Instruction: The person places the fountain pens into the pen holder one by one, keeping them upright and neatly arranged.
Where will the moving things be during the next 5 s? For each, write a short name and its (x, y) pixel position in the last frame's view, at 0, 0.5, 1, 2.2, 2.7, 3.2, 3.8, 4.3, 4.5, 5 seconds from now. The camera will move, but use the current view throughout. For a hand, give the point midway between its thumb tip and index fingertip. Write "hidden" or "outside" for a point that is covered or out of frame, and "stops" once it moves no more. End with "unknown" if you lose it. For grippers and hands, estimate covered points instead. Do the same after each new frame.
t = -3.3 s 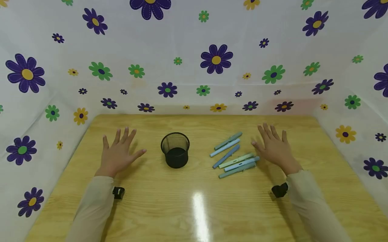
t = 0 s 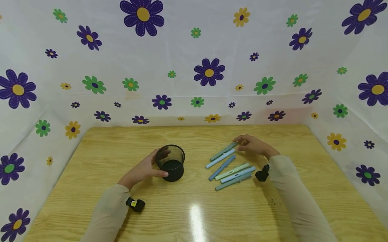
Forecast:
gray-green fountain pen: (224, 151) (223, 151) (224, 151) (224, 147) (225, 143) (222, 143) (221, 139) (214, 137) (212, 133) (204, 131)
right hand: (235, 144) (233, 144) (232, 144) (237, 144) (237, 138) (231, 135) (228, 130) (220, 125) (218, 122) (211, 119)

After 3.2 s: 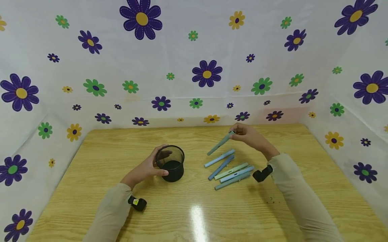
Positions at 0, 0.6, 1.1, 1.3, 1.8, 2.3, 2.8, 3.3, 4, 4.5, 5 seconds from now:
gray-green fountain pen: (221, 143) (219, 139) (212, 137) (210, 133) (203, 131) (192, 134) (182, 139) (177, 149) (174, 152) (175, 152) (177, 155)
right hand: (230, 135) (226, 129) (219, 125) (217, 122) (210, 119) (197, 122) (187, 128) (181, 138) (177, 141) (177, 142) (180, 139)

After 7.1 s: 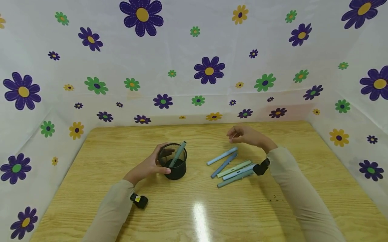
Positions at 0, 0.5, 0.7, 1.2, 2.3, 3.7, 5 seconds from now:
light blue fountain pen: (222, 157) (222, 157) (222, 157) (222, 157) (222, 156) (223, 150) (225, 144)
right hand: (229, 138) (232, 143) (233, 144) (234, 146) (234, 148) (237, 146) (233, 134)

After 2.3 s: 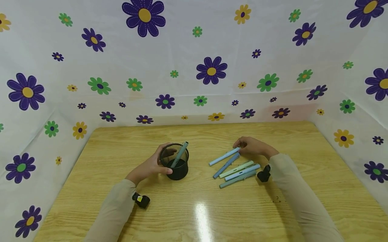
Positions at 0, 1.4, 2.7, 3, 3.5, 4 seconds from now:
light blue fountain pen: (224, 157) (225, 151) (228, 144) (228, 141) (228, 139) (225, 136)
right hand: (236, 149) (239, 146) (235, 135) (236, 132) (234, 129) (229, 126)

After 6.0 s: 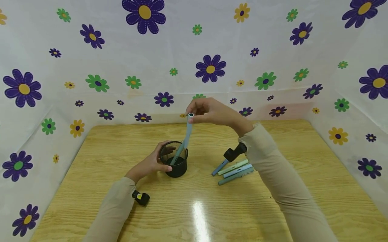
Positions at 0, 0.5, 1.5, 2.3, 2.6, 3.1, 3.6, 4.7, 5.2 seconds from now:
light blue fountain pen: (189, 132) (184, 138) (183, 150) stops
right hand: (190, 120) (186, 127) (184, 140) (183, 143) (185, 141) (199, 139) (217, 137) (229, 147) (232, 150)

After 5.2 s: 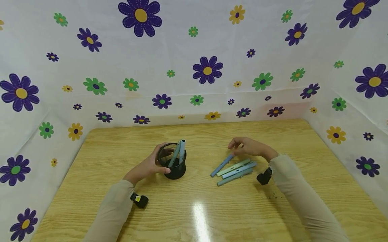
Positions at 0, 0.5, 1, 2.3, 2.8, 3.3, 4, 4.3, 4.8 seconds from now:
darker blue fountain pen: (223, 164) (223, 164) (224, 164) (224, 162) (225, 162) (225, 162) (225, 159) (223, 158) (226, 153)

